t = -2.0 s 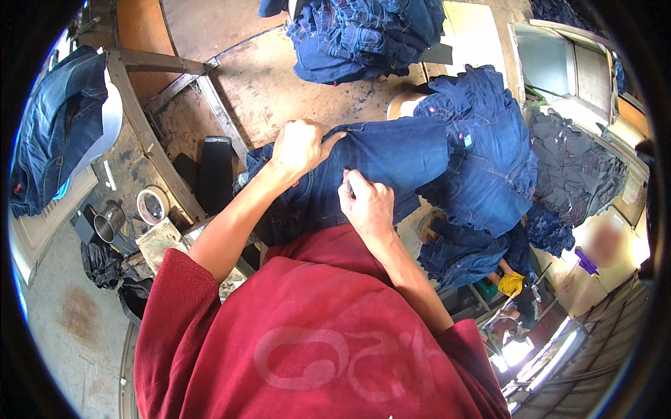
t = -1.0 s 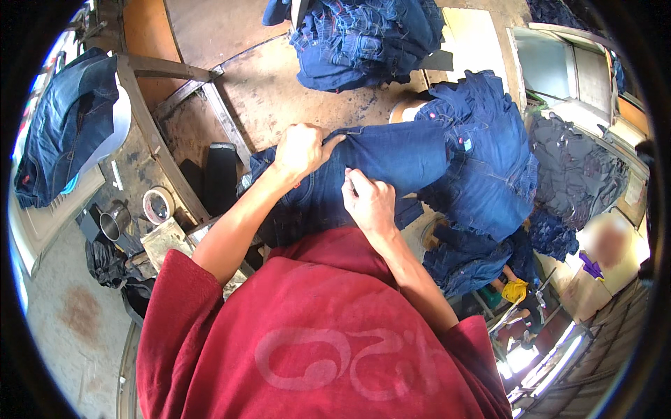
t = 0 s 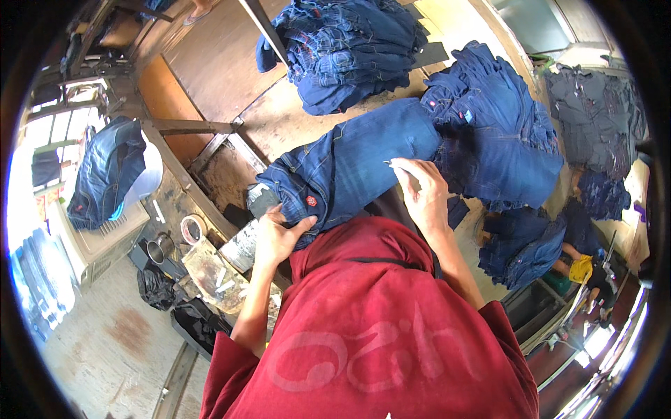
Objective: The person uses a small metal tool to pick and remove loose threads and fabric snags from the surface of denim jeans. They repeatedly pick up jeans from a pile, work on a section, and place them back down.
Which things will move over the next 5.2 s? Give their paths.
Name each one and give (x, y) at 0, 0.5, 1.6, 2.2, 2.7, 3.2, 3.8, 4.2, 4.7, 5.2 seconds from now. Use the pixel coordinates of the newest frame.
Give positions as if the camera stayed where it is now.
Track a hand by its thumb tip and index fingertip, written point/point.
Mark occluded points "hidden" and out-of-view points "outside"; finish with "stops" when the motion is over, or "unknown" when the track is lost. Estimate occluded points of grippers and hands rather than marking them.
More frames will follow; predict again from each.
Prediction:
small metal blade tool: (389, 162) (378, 185) (348, 211) (340, 221) (334, 201) (338, 209) (335, 208) (331, 204) (346, 175) (408, 124)
blue denim jeans: (354, 166) (354, 163) (343, 174) (341, 172) (337, 171) (337, 168) (337, 168) (337, 167) (338, 173) (370, 145)
left hand: (310, 220)/(298, 217) (328, 218)/(331, 202) (319, 229)/(325, 216) (321, 229)/(328, 217) (317, 229)/(323, 213) (320, 229)/(325, 209) (322, 229)/(327, 207) (320, 230)/(325, 208) (318, 229)/(321, 203) (397, 159)/(391, 161)
right hand: (399, 170)/(398, 162) (385, 193)/(384, 189) (351, 214)/(356, 213) (347, 221)/(347, 218) (341, 209)/(341, 204) (346, 211)/(344, 205) (345, 212)/(338, 208) (343, 206)/(339, 201) (353, 178)/(355, 173) (410, 129)/(404, 126)

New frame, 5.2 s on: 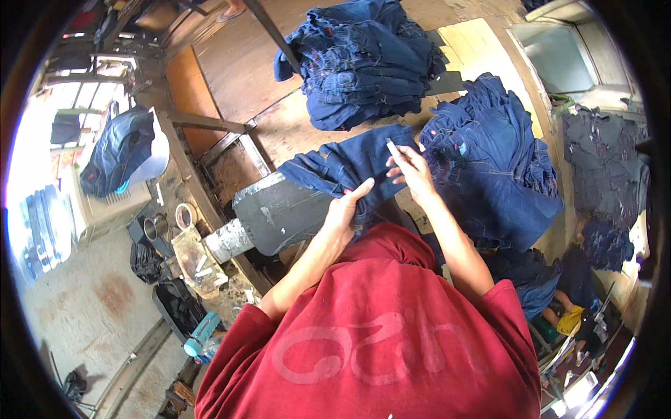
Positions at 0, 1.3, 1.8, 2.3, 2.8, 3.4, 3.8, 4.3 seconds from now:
small metal blade tool: (393, 150) (378, 188) (379, 193) (375, 200) (411, 180) (407, 182) (409, 183) (419, 176)
blue denim jeans: (351, 166) (365, 170) (362, 168) (364, 166) (363, 165) (362, 163) (362, 165) (353, 174)
left hand: (371, 183)/(370, 183) (350, 211)/(368, 190) (353, 208)/(368, 191) (361, 201)/(372, 195) (368, 189)/(373, 191) (378, 188)/(379, 189) (374, 190)/(377, 190) (334, 217)/(329, 203)
right hand: (394, 155)/(390, 151) (381, 203)/(383, 195) (377, 208)/(383, 202) (383, 212)/(380, 203) (396, 181)/(401, 188) (397, 183)/(403, 189) (397, 184)/(404, 189) (408, 176)/(413, 182)

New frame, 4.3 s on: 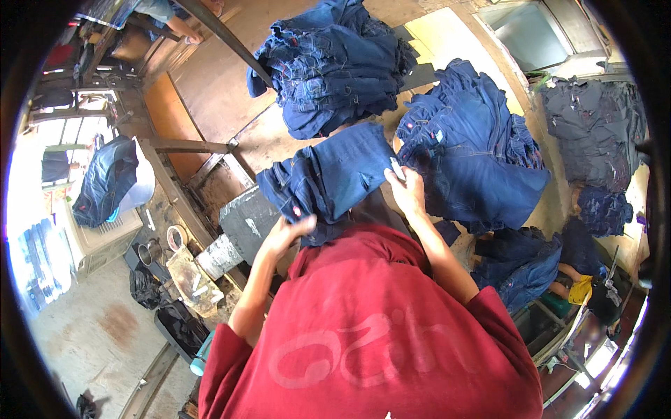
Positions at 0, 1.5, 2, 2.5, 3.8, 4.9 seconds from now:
small metal blade tool: (397, 169) (346, 199) (303, 204) (293, 189) (299, 194) (305, 199)
blue denim jeans: (330, 176) (303, 197) (303, 196) (297, 186) (306, 187) (304, 188)
left hand: (316, 220)/(311, 208) (247, 263)/(230, 261) (315, 153)/(301, 159) (310, 139)/(299, 147) stops
right hand: (386, 170)/(392, 176) (351, 204)/(355, 201) (307, 212)/(305, 205) (297, 198)/(296, 196) (303, 203)/(301, 203) (309, 208)/(308, 207)

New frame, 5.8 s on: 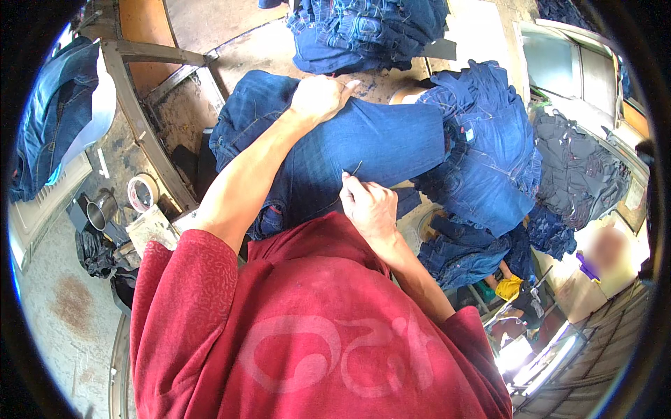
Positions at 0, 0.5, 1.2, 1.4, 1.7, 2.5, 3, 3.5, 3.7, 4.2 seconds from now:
small metal blade tool: (345, 173) (355, 170) (379, 168) (379, 171) (378, 176) (376, 175) (376, 176) (376, 180) (371, 180) (379, 196)
blue denim jeans: (333, 147) (324, 145) stops
left hand: (356, 87)/(339, 90) (316, 185)/(309, 175) (358, 187)/(343, 165) (352, 186)/(347, 182) (346, 183)/(346, 187) (337, 181)/(336, 188) (343, 182)/(337, 193) (345, 189)/(341, 197) (340, 197)/(338, 205) (326, 230)/(325, 170)
right hand: (346, 180)/(350, 185) (341, 170)/(351, 156) (364, 166)/(368, 163) (360, 170)/(365, 166) (360, 176)/(365, 169) (361, 176)/(365, 170) (360, 179)/(363, 173) (359, 183)/(363, 176) (358, 184)/(360, 176) (379, 201)/(384, 193)

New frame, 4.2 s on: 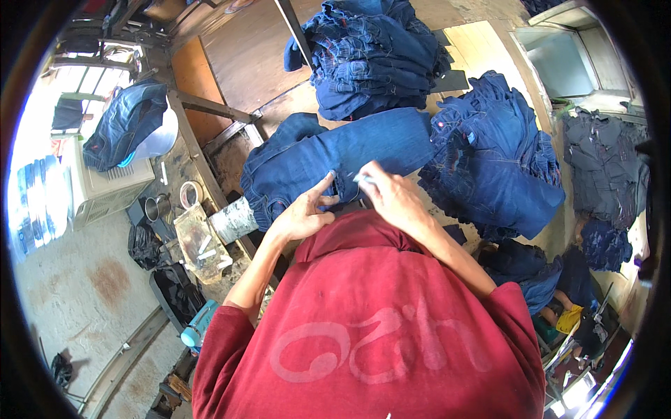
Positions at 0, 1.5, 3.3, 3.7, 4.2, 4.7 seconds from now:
small metal blade tool: (363, 179) (467, 130) hidden hidden hidden hidden
blue denim jeans: (333, 160) (332, 169) (377, 38) stops
left hand: (326, 219)/(325, 171) (272, 191)/(251, 195) (555, 311)/(596, 253) (519, 132)/(513, 122) (520, 132)/(512, 124) (539, 139)/(530, 130)
right hand: (363, 182)/(368, 177) (448, 123)/(457, 130) unknown

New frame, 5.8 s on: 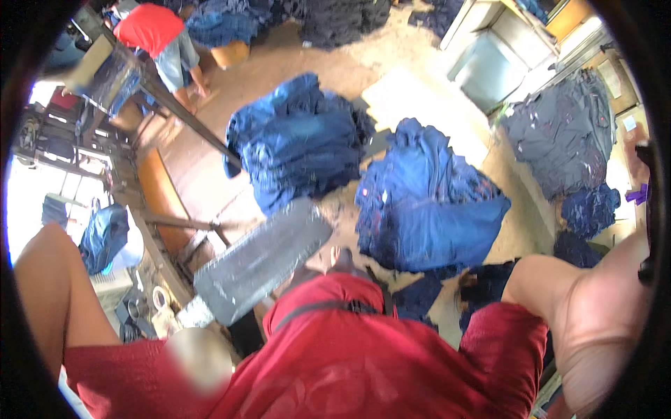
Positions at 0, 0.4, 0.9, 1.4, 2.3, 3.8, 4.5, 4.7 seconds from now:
small metal blade tool: hidden (615, 230) hidden hidden hidden (365, 114) (282, 242) (281, 235)
blue denim jeans: (428, 204) (428, 204) (428, 204) (423, 208) (281, 270) (321, 229) (303, 272) (296, 277)
left hand: (367, 386)/(366, 354) (354, 357)/(344, 324) (220, 264)/(256, 274) (362, 198)/(375, 220) (195, 279)/(193, 289) (286, 252)/(267, 232) (299, 215)/(283, 227) (300, 207)/(284, 218)
right hand: (564, 376)/(604, 358) (557, 228)/(576, 211) (380, 228)/(385, 223) (383, 232)/(392, 227) (350, 205)/(340, 222) (333, 137)/(351, 128) (287, 249)/(286, 240) (285, 242)/(282, 235)

